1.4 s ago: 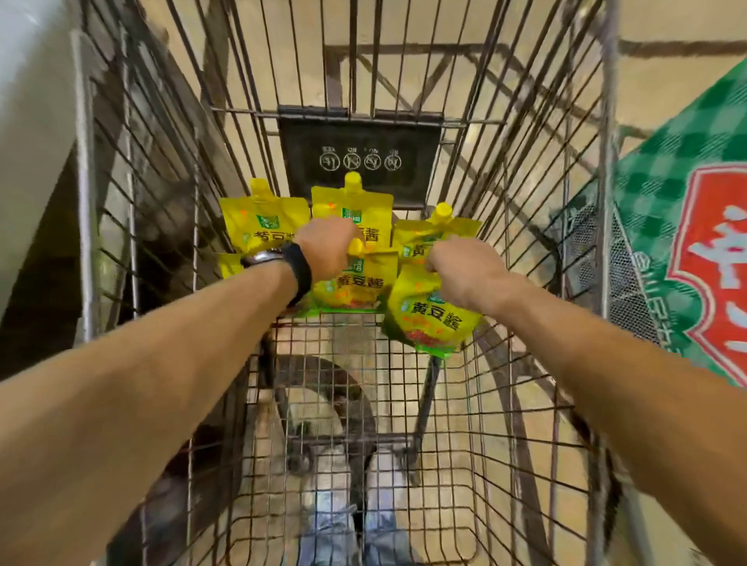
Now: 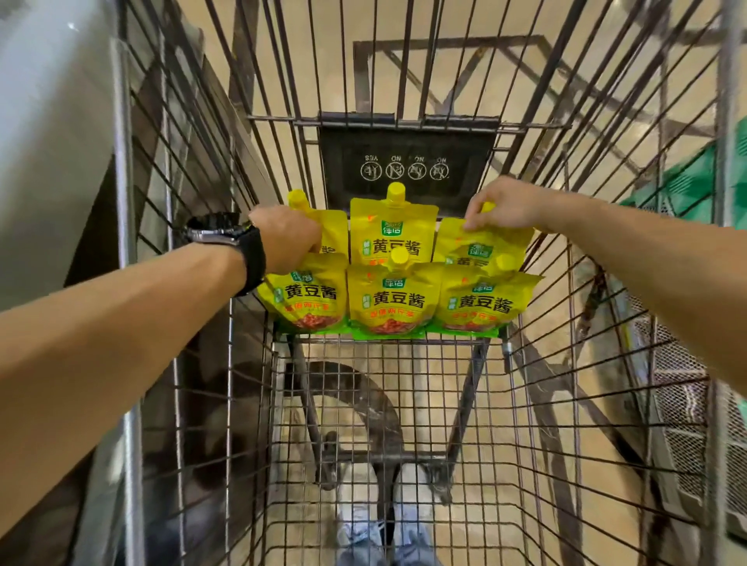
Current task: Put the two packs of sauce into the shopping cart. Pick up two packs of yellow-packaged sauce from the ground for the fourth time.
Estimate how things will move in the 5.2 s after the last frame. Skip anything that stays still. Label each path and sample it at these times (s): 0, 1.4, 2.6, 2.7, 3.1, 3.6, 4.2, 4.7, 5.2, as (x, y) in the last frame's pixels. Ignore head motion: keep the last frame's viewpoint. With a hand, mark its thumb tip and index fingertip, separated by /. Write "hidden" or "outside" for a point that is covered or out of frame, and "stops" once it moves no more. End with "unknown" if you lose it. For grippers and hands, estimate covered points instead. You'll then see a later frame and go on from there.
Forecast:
left hand: (305, 248)/(312, 248) (377, 356)/(372, 267) unknown
right hand: (464, 228)/(469, 229) (494, 365)/(510, 270) unknown

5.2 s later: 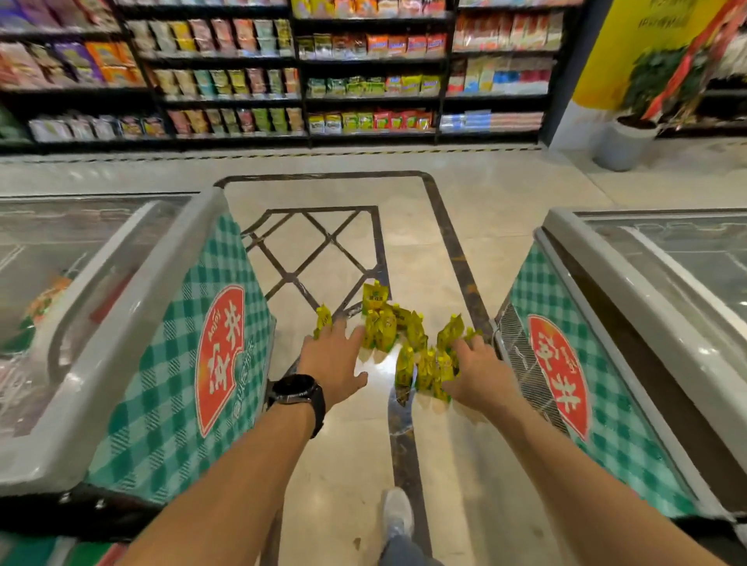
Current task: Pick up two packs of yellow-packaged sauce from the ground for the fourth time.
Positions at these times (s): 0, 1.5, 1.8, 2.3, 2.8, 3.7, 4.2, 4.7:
yellow soybean sauce pouch: (371, 330) (371, 330) (371, 330) (354, 330) (344, 332) (347, 342) (347, 343) (341, 357)
left hand: (367, 369)/(359, 325) (360, 320)/(371, 306) (364, 318)/(375, 308) (354, 320)/(351, 314) (340, 325)/(338, 320) (347, 334)/(346, 329) (344, 344)/(341, 331) (339, 350)/(334, 343)
right hand: (442, 379)/(453, 346) (378, 320)/(391, 318) (380, 320)/(381, 323) (387, 323)/(386, 323) (384, 336)/(384, 334) (376, 332)/(377, 328) stops

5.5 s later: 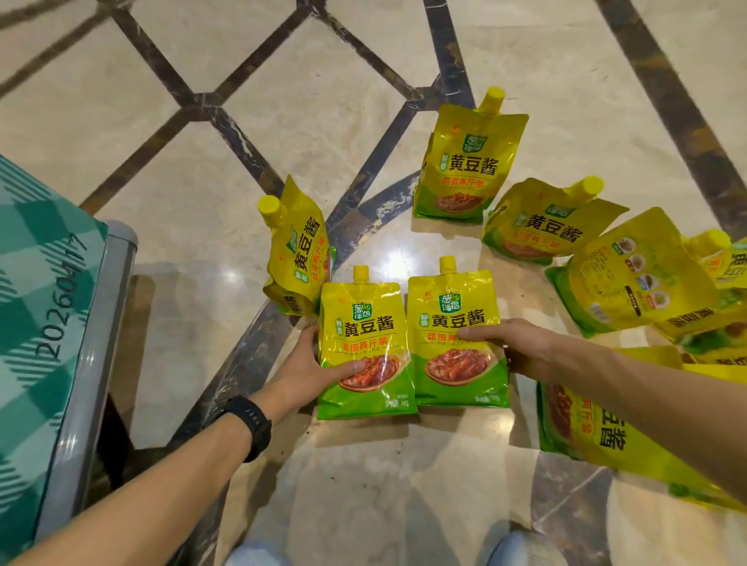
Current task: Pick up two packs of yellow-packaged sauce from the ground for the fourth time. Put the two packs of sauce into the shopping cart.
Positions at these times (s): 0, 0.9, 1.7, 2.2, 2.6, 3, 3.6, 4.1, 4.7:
yellow soybean sauce pouch: (456, 340) (448, 352) (494, 335) hidden hidden hidden hidden hidden hidden
left hand: (363, 363)/(334, 319) (371, 358)/(341, 322) (378, 378)/(347, 333) unknown
right hand: (457, 338)/(454, 335) (444, 364)/(437, 350) (492, 353)/(478, 327) unknown

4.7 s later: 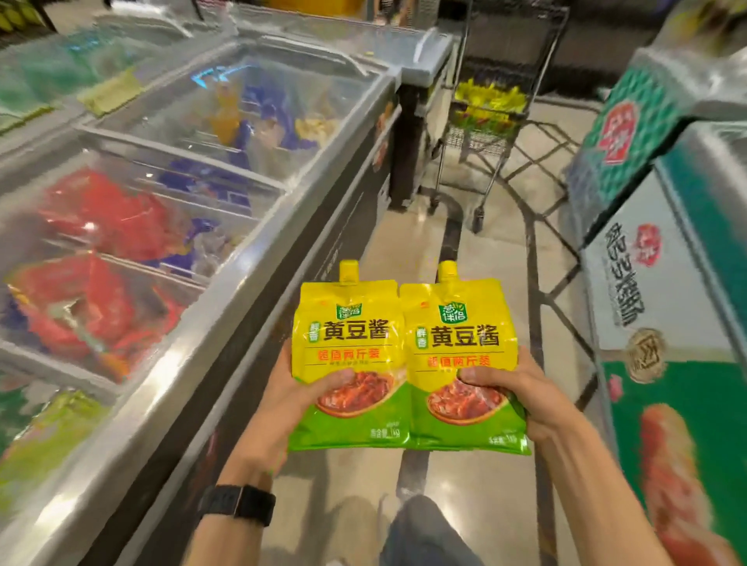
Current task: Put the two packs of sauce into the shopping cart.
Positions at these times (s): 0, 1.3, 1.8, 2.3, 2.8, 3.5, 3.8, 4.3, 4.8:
yellow soybean sauce pouch: (350, 363) (417, 104) (451, 84) (472, 55) (498, 46) (487, 68) (481, 88) (478, 94) (473, 101)
yellow soybean sauce pouch: (463, 364) (465, 121) (492, 94) (507, 61) (530, 52) (507, 84) (498, 104) (492, 114) (494, 112)
left hand: (356, 381)/(323, 333) (418, 106)/(410, 111) (452, 82)/(441, 90) (473, 53)/(464, 65) (500, 36)/(487, 54) (490, 70)/(478, 68) (481, 93)/(475, 88) (477, 98)/(475, 98) (466, 92)/(467, 98)
right hand: (466, 389)/(451, 350) (460, 120)/(464, 128) (491, 87)/(490, 103) (507, 56)/(507, 68) (530, 47)/(527, 60) (503, 83)/(509, 86) (493, 104)/(499, 106) stops

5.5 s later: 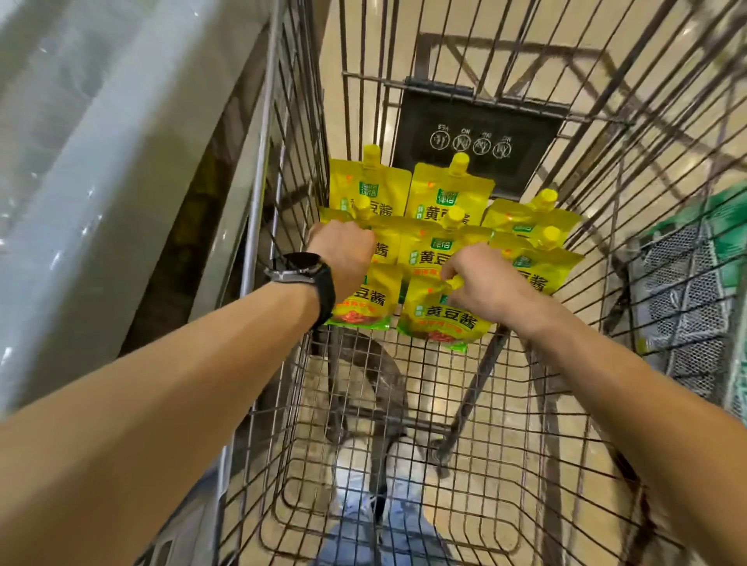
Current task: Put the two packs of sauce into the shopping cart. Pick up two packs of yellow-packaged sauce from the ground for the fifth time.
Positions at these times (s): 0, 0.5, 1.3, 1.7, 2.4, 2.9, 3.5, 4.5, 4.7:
yellow soybean sauce pouch: (365, 295) (361, 291) (347, 292) (347, 292) hidden hidden hidden hidden hidden
left hand: (349, 247)/(360, 245) (349, 239)/(354, 243) (377, 318)/(395, 274) (427, 444)/(430, 373) unknown
right hand: (449, 296)/(439, 274) (438, 271)/(436, 253) (471, 325)/(489, 252) (527, 493)/(558, 406) unknown

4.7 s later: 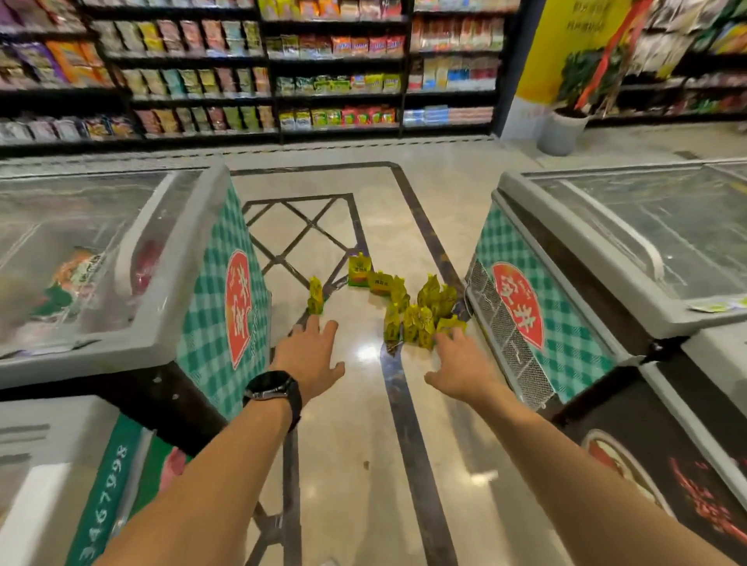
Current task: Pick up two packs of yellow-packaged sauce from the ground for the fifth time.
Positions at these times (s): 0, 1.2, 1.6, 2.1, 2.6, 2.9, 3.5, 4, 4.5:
yellow soybean sauce pouch: (379, 282) (379, 282) (379, 282) (381, 283) (362, 296) (362, 299) (359, 299) (353, 298) (355, 310)
yellow soybean sauce pouch: (393, 327) (393, 327) (393, 327) (393, 327) (392, 316) (386, 301) (386, 303) stops
left hand: (345, 360)/(333, 324) (360, 217)/(357, 207) (371, 269)/(369, 260) (375, 273)/(375, 275) (358, 286)/(357, 286) (357, 294)/(359, 291) (358, 291)/(358, 291) (354, 299)/(351, 292) (354, 304)/(349, 301)
right hand: (423, 376)/(434, 340) (393, 238)/(404, 237) (387, 291)/(395, 287) (390, 311)/(391, 303) (390, 301)/(385, 295) (384, 288)/(382, 281) (385, 296)/(385, 294) (383, 307)/(385, 300) (385, 304)/(384, 297)

